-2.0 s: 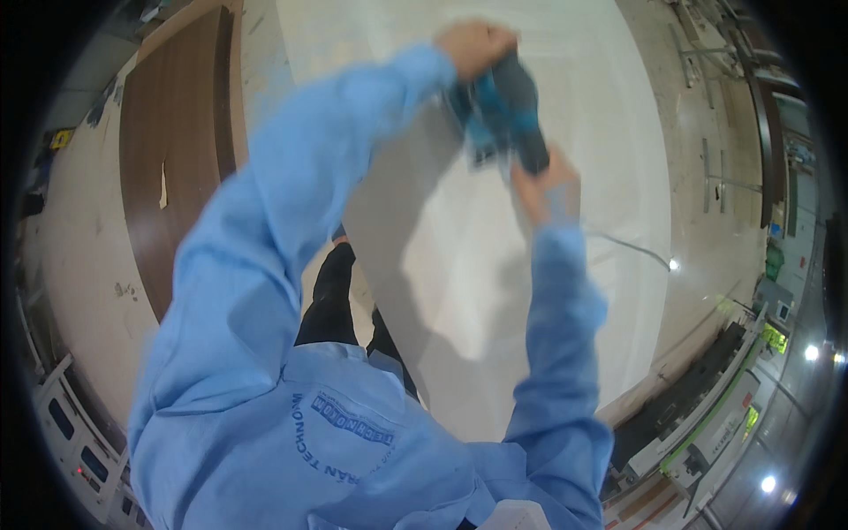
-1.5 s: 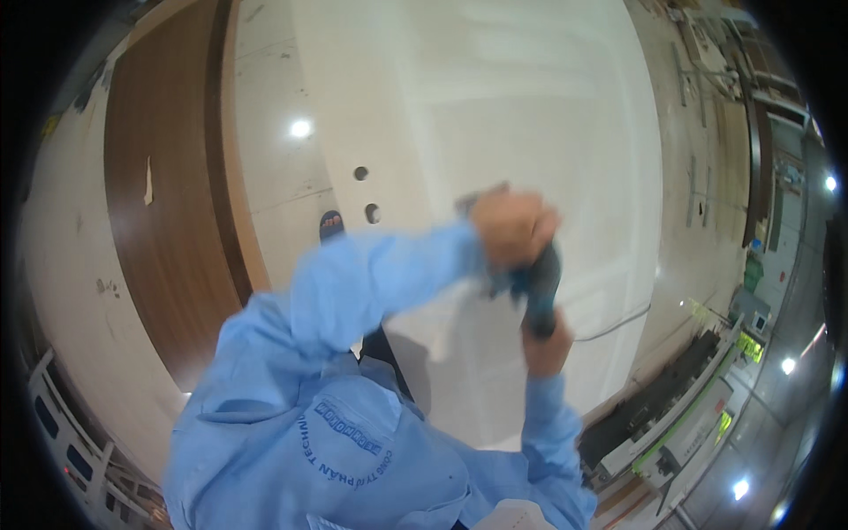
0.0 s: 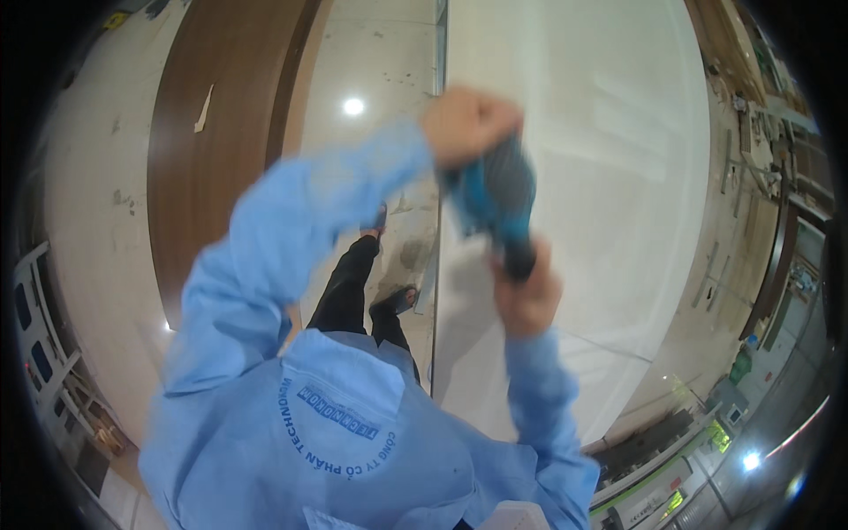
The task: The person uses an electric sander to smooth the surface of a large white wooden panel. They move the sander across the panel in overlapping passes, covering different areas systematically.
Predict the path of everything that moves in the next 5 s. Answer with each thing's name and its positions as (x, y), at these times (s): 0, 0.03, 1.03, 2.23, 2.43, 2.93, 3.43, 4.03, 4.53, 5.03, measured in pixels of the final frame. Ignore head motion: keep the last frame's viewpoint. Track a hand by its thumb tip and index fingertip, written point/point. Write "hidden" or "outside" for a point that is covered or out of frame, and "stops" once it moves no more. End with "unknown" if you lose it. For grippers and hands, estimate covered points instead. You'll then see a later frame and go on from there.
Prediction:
teal electric sander: (493, 189) (495, 157) (559, 117) (549, 231) (557, 240) (580, 265) (594, 267) (584, 267) (631, 94) (545, 86)
gray power cord: (610, 347) (610, 347) (610, 347) (610, 347) (610, 347) (608, 342) (702, 296) (718, 107) stops
left hand: (519, 153)/(508, 164) (525, 103)/(513, 115) (589, 65)/(574, 68) (518, 222)/(580, 204) (535, 232)/(589, 224) (557, 245)/(606, 245) (568, 253)/(621, 248) (552, 266)/(606, 236) (609, 99)/(652, 62) (553, 29)/(560, 34)
right hand: (485, 279)/(523, 263) (495, 239)/(533, 224) (554, 164)/(575, 166) (552, 263)/(563, 258) (551, 274)/(567, 266) (629, 329)/(626, 340) (667, 270)/(673, 269) (588, 302)/(607, 283) (627, 142)/(641, 151) (543, 140)/(570, 148)

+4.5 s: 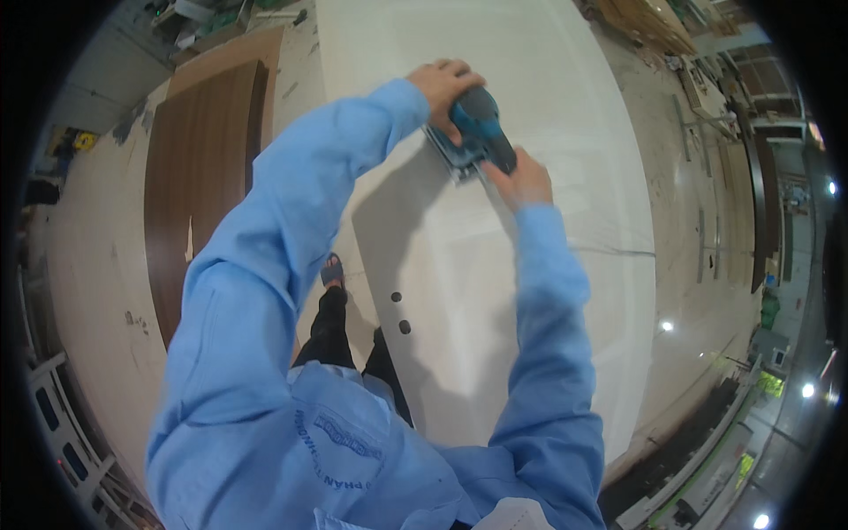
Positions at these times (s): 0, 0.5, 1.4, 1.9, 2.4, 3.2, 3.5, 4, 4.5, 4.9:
teal electric sander: (474, 129) (380, 170) (350, 96) (374, 139) (388, 262) (433, 279) (462, 105) (438, 203) (499, 121) (422, 16)
left hand: (455, 145)/(482, 88) (369, 122)/(382, 119) (350, 50)/(364, 52) (368, 83)/(383, 84) (388, 241)/(399, 221) (444, 257)/(454, 249) (475, 62)/(484, 67) (447, 165)/(469, 162) (518, 91)/(524, 94) outside
right hand: (486, 174)/(508, 173) (391, 213)/(419, 208) (362, 141)/(389, 137) (376, 176)/(402, 174) (397, 326)/(421, 321) (428, 339)/(448, 339) (454, 137)/(475, 142) (425, 262)/(449, 254) (478, 154)/(497, 162) (424, 52)/(439, 54)

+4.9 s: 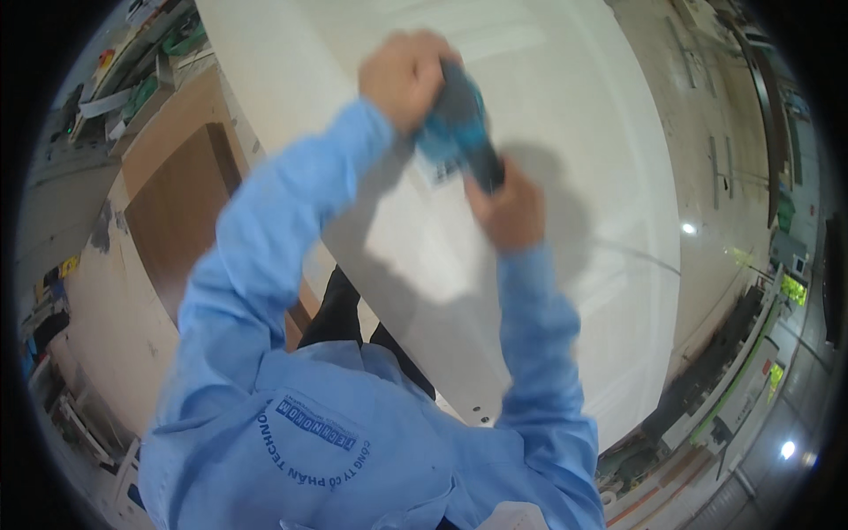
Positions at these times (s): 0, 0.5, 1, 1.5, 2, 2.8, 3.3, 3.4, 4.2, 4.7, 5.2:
teal electric sander: (453, 122) (465, 267) (509, 219) (545, 100) (569, 192) (626, 178) (570, 255) (617, 226) (523, 70) (354, 136) (432, 303)
left hand: (434, 70)/(453, 69) (459, 249)/(481, 228) (506, 184)/(524, 169) (465, 121)/(453, 78) (437, 163)/(443, 124) (395, 177)/(403, 136) (391, 180)/(400, 137) (390, 179)/(398, 136) (479, 118)/(499, 76) (351, 86)/(353, 80) (464, 333)/(467, 315)
right hand: (470, 186)/(489, 178) (477, 319)/(492, 313) (512, 272)/(531, 266) (554, 153)/(572, 156) (565, 240)/(580, 240) (616, 211)/(623, 227) (563, 299)/(574, 307) (606, 262)/(615, 275) (516, 124)/(538, 132) (362, 169)/(392, 150) (466, 361)/(484, 346)

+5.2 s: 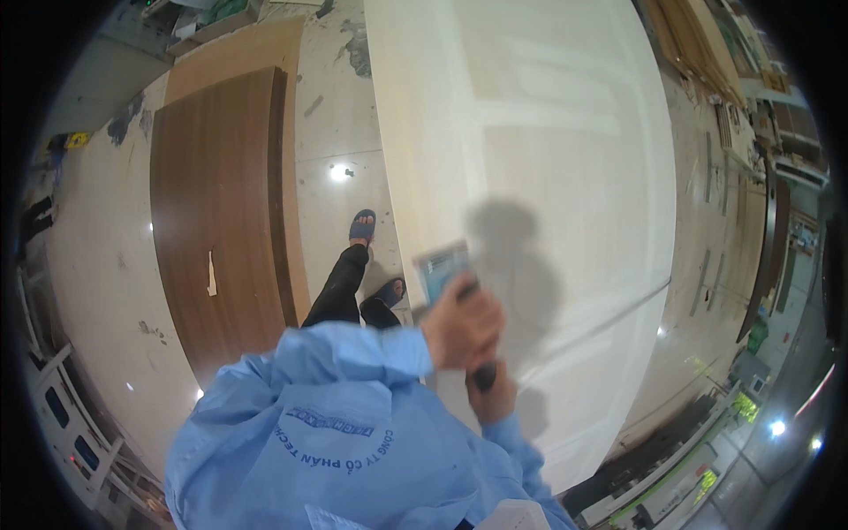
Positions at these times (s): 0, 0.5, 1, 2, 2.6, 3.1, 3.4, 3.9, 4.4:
teal electric sander: (458, 305) (452, 73) (480, 323) (458, 301) (438, 99) (443, 37) (450, 214) outside outside
left hand: (486, 336)/(496, 320) (469, 31)/(473, 33) (495, 339)/(504, 329) (453, 277)/(467, 267) (437, 51)/(452, 49) outside (457, 182)/(468, 176) outside outside
right hand: (466, 368)/(485, 358) (458, 112)/(482, 113) (482, 378)/(496, 374) (458, 343)/(471, 329) (453, 151)/(467, 141) (448, 78)/(469, 73) (457, 284)/(474, 273) (421, 10)/(435, 7) outside

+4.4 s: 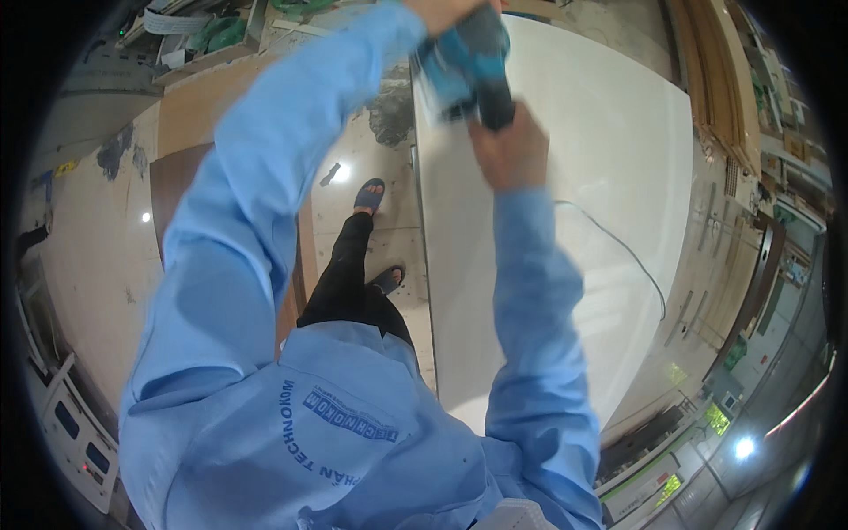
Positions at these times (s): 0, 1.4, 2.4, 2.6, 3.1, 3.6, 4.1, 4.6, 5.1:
teal electric sander: (466, 64) (471, 101) (555, 22) (552, 90) (464, 135) (480, 66) (607, 104) (569, 65) (527, 291)
left hand: (487, 3)/(487, 12) (482, 43)/(487, 52) outside (574, 39)/(573, 50) (454, 74)/(464, 85) (477, 2)/(483, 14) (633, 65)/(628, 71) (595, 29)/(583, 43) (573, 282)/(575, 283)
right hand: (478, 118)/(497, 114) (472, 170)/(491, 158) (558, 65)/(573, 68) (546, 142)/(563, 140) (482, 211)/(497, 189) (507, 129)/(518, 112) (598, 154)/(605, 150) (556, 128)/(573, 124) (487, 339)/(502, 340)

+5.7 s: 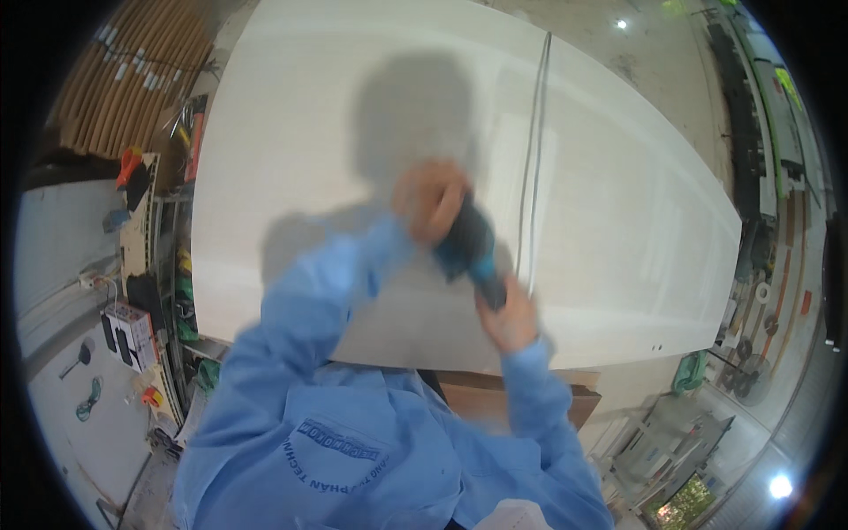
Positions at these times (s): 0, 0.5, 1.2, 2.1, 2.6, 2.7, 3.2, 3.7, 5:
teal electric sander: (465, 242) (467, 107) (344, 83) (348, 151) (260, 64) (323, 59) (244, 106) (440, 156) (339, 87)
left hand: (461, 181)/(465, 188) (478, 64)/(467, 64) (338, 32)/(338, 35) (346, 110)/(341, 106) (247, 22)/(254, 23) (317, 14)/(319, 15) (220, 68)/(229, 66) (457, 120)/(451, 119) (323, 41)/(329, 40)
right hand: (477, 292)/(495, 277) (476, 151)/(493, 139) (363, 117)/(378, 96) (384, 198)/(396, 175) (288, 84)/(299, 61) (338, 90)/(352, 71) (286, 130)/(291, 107) (455, 220)/(474, 207) (377, 123)/(385, 104)

